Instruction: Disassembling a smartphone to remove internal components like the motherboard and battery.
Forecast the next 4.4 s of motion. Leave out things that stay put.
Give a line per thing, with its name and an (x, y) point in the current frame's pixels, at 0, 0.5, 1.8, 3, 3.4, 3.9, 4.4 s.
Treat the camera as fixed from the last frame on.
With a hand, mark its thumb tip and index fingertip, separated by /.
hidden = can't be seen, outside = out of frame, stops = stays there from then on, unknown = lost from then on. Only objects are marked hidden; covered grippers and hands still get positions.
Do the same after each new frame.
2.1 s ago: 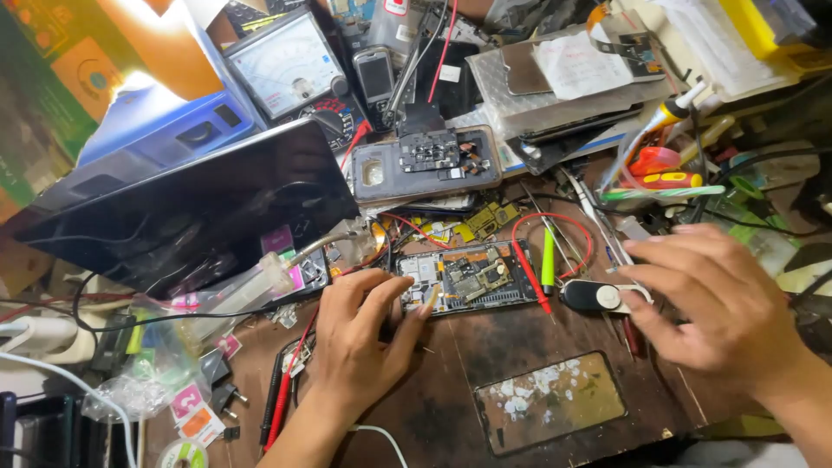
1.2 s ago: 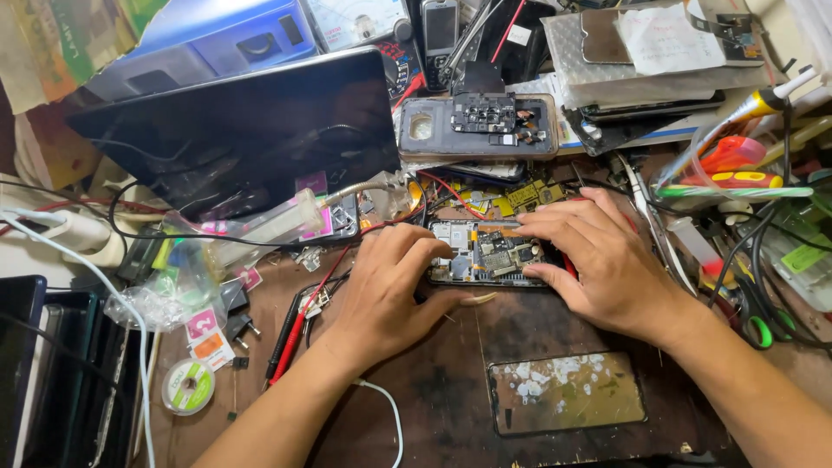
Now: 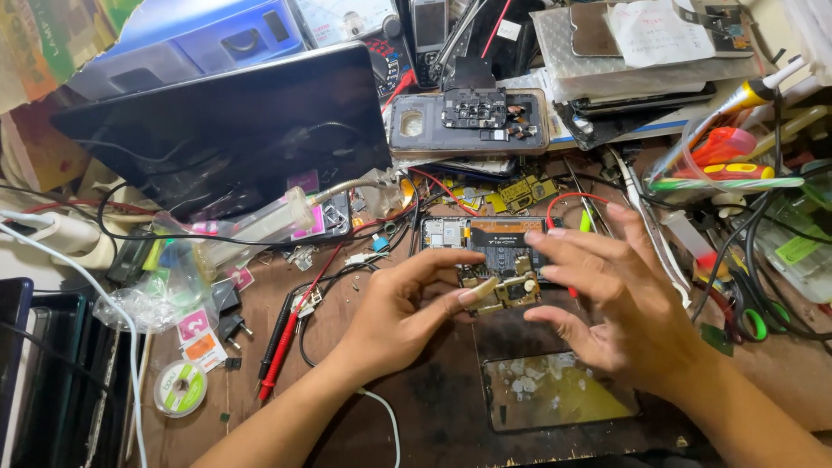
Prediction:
opened smartphone body with battery: (494, 248) (494, 248) (505, 255) (583, 246) (536, 256) (504, 257) (534, 290)
phone motherboard with metal shields: (506, 289) (479, 263) (441, 233) (456, 255) hidden hidden hidden
left hand: (472, 293)/(482, 262) (454, 275)/(458, 244) (430, 265)/(409, 236) (488, 242)/(485, 214) (541, 275)/(543, 233) (520, 270)/(516, 245) (549, 305)/(552, 279)
right hand: (526, 316)/(555, 274) (556, 272)/(570, 239) (528, 299)/(535, 230) (580, 327)/(636, 234) (530, 329)/(578, 258) (525, 356)/(557, 263) (590, 266)/(584, 239)

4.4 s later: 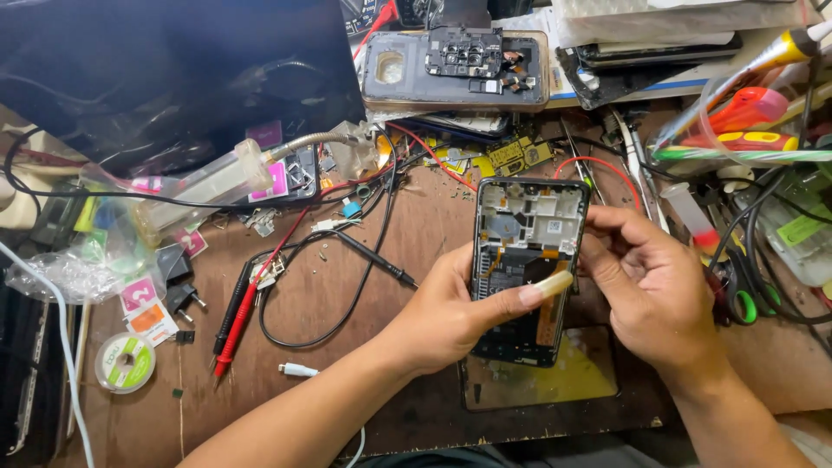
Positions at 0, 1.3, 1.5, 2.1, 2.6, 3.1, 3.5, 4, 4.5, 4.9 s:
opened smartphone body with battery: (523, 272) (495, 252) (485, 245) (499, 241) (477, 226) (471, 228) (475, 232) (492, 246) (504, 255) (508, 261)
phone motherboard with metal shields: hidden (593, 173) (544, 163) (573, 165) (549, 177) (507, 191) (509, 208) (531, 229) (536, 190) (521, 203)
left hand: (539, 293)/(543, 262) (531, 267)/(529, 225) (515, 257)/(495, 192) (498, 237)/(497, 180) (488, 225)/(468, 168) (472, 214)/(467, 177) (473, 212)/(469, 173) (497, 229)/(496, 189) (530, 261)/(514, 196) (531, 269)/(519, 212)
right hand: (586, 248)/(582, 216) (615, 183)/(628, 122) (562, 180)/(586, 136) (584, 184)/(624, 159) (558, 194)/(581, 192) (487, 238)/(486, 224) (568, 176)/(568, 164) (544, 213)/(549, 194) (575, 182)/(602, 169) (555, 195)/(580, 181)

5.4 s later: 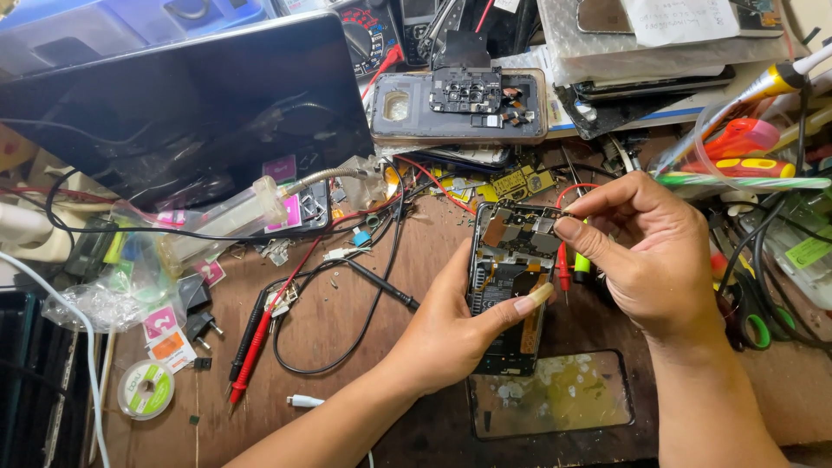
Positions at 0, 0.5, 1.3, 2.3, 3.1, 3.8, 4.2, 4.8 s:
opened smartphone body with battery: (508, 289) (509, 289) (513, 290) (518, 295) (516, 293) (515, 294) (517, 295) (521, 300)
left hand: (531, 294)/(519, 235) (531, 294)/(519, 237) (508, 268)/(524, 235) (519, 280)/(530, 242) stops
right hand: (558, 225)/(577, 212) (556, 222)/(566, 215) (565, 215)/(574, 211) (562, 222)/(572, 216) (561, 223)/(571, 217) (557, 221)/(567, 219) (559, 219)/(568, 220) (551, 229)/(559, 210)

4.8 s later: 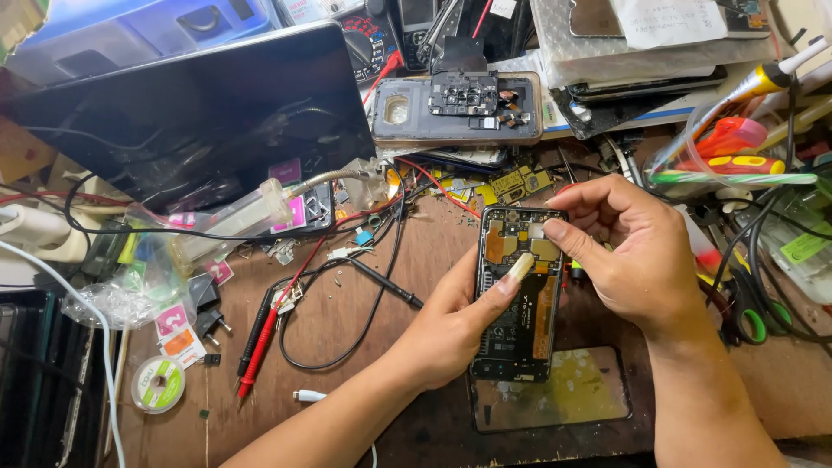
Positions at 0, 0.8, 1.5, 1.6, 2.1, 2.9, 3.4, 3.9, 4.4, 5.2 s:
opened smartphone body with battery: (517, 294) (514, 291) (494, 274) (494, 273) (490, 271) (481, 272) stops
phone motherboard with metal shields: (524, 235) (517, 231) (481, 211) (481, 210) (472, 209) (462, 210) stops
left hand: (514, 275)/(528, 233) (487, 254)/(522, 223) (416, 236)/(498, 203) (417, 237)/(494, 202) (396, 233)/(497, 199) (392, 241)/(483, 198) (401, 248)/(478, 193) (401, 250)/(482, 204) (409, 252)/(474, 195) (420, 261)/(478, 200)
right hand: (546, 226)/(554, 208) (551, 221)/(547, 199) (496, 268)/(487, 269) (501, 265)/(492, 264) (524, 255)/(525, 250) (504, 261)/(502, 258) (505, 264)/(495, 251) (506, 264)/(503, 262) stops

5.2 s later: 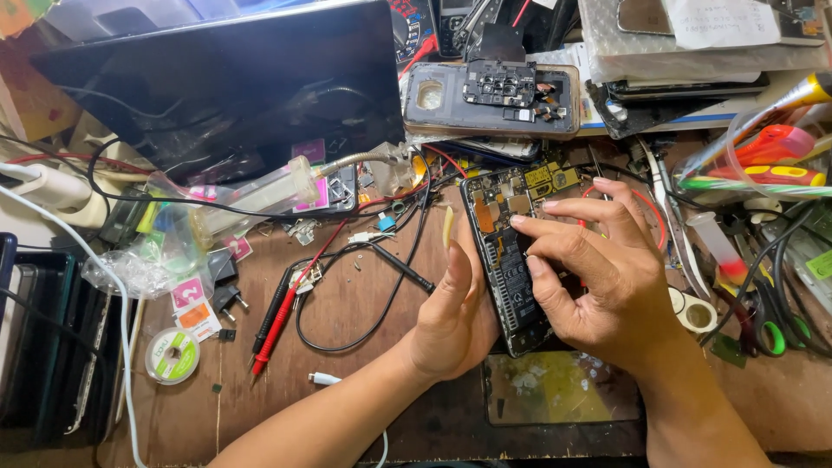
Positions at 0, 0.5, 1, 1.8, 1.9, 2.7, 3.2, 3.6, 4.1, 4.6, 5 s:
opened smartphone body with battery: (511, 263) (520, 267) (513, 260) (512, 260) (512, 261) (520, 261) (528, 264) (524, 262) (525, 262) (529, 269) (528, 270)
phone motherboard with metal shields: (497, 199) (507, 202) (498, 195) (497, 195) (497, 195) (506, 195) (525, 203) (522, 202) (526, 201) (534, 208) (532, 207)
left hand: (453, 244)/(512, 188) (458, 254)/(522, 195) (432, 228)/(507, 181) (451, 237)/(515, 196) (451, 243)/(508, 191) (451, 232)/(521, 194) (527, 254)/(538, 217) (520, 246)/(535, 217) (534, 255)/(537, 215) (535, 256)/(542, 212) (527, 250)/(539, 218)
right hand: (535, 255)/(532, 252) (542, 252)/(537, 246) (560, 241)/(557, 240) (540, 247)/(539, 247) (541, 246)/(535, 242) (544, 271)/(541, 265) (592, 287)/(569, 268) (548, 318)/(530, 288) (556, 294)/(537, 275) (586, 284)/(559, 262) (566, 296)/(535, 271)

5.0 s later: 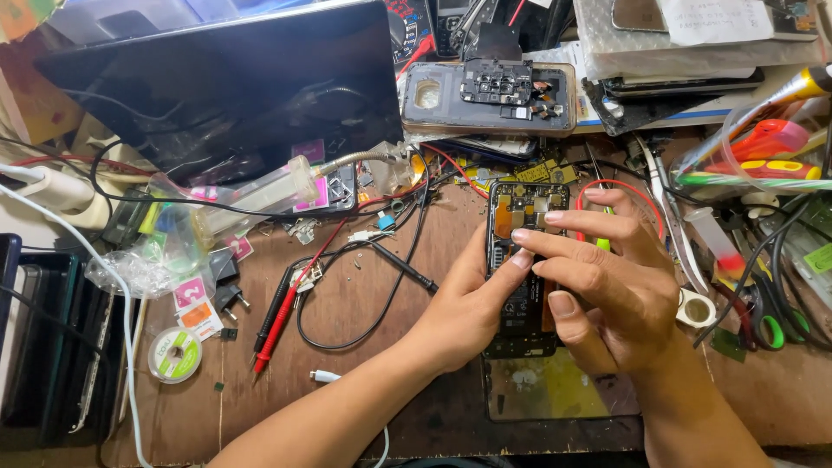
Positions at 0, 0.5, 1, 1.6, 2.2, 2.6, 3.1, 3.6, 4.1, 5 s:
opened smartphone body with battery: (525, 269) (524, 268) (516, 259) (518, 260) (520, 260) (519, 261) (515, 260) (508, 261) stops
phone motherboard with metal shields: (529, 207) (528, 207) (518, 201) (518, 202) (518, 201) (518, 202) (513, 200) (500, 201) stops
left hand: (524, 250)/(536, 218) (521, 279)/(534, 222) (493, 230)/(519, 205) (492, 233)/(514, 210) (495, 232)/(521, 210) (490, 231)/(519, 209) (486, 229)/(514, 212) (473, 224)/(500, 193) (473, 224)/(501, 197) (478, 220)/(507, 211)
right hand: (562, 295)/(531, 270) (570, 291)/(534, 271) (557, 317)/(538, 291) (544, 318)/(527, 287) (547, 301)/(528, 281) (542, 302)/(528, 280) (521, 298)/(521, 277) (525, 280)/(513, 270) (518, 280)/(509, 265) (509, 276)/(506, 267)

